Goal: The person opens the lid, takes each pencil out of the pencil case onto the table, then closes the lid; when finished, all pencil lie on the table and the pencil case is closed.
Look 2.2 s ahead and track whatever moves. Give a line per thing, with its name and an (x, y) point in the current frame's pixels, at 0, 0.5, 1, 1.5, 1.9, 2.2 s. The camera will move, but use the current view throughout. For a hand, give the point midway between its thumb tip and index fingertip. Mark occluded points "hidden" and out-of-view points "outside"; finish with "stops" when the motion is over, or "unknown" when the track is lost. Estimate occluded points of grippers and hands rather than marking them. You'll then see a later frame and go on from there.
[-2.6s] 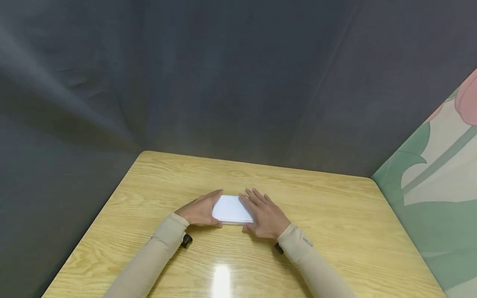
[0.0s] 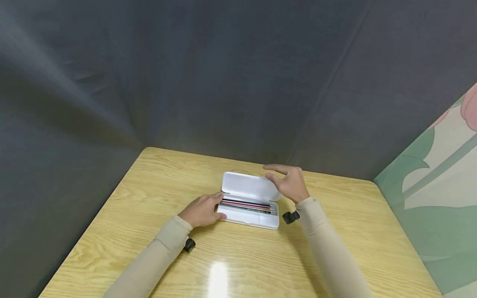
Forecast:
red pencil: (247, 204) (247, 204) (248, 205) (248, 204) (261, 181) (291, 178)
right hand: (268, 174) (265, 204) (264, 209) (266, 208) (281, 193) (300, 190)

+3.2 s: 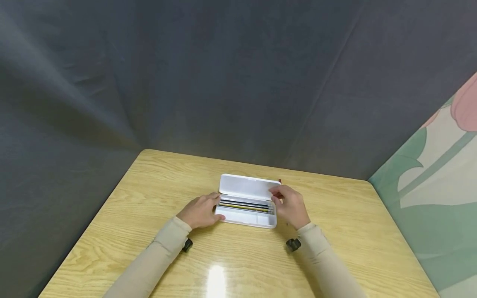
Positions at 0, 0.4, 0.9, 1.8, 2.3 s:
yellow pencil: (245, 207) (245, 207) (243, 207) (261, 182) (298, 195)
right hand: (277, 195) (259, 206) (258, 207) (275, 193) (305, 197)

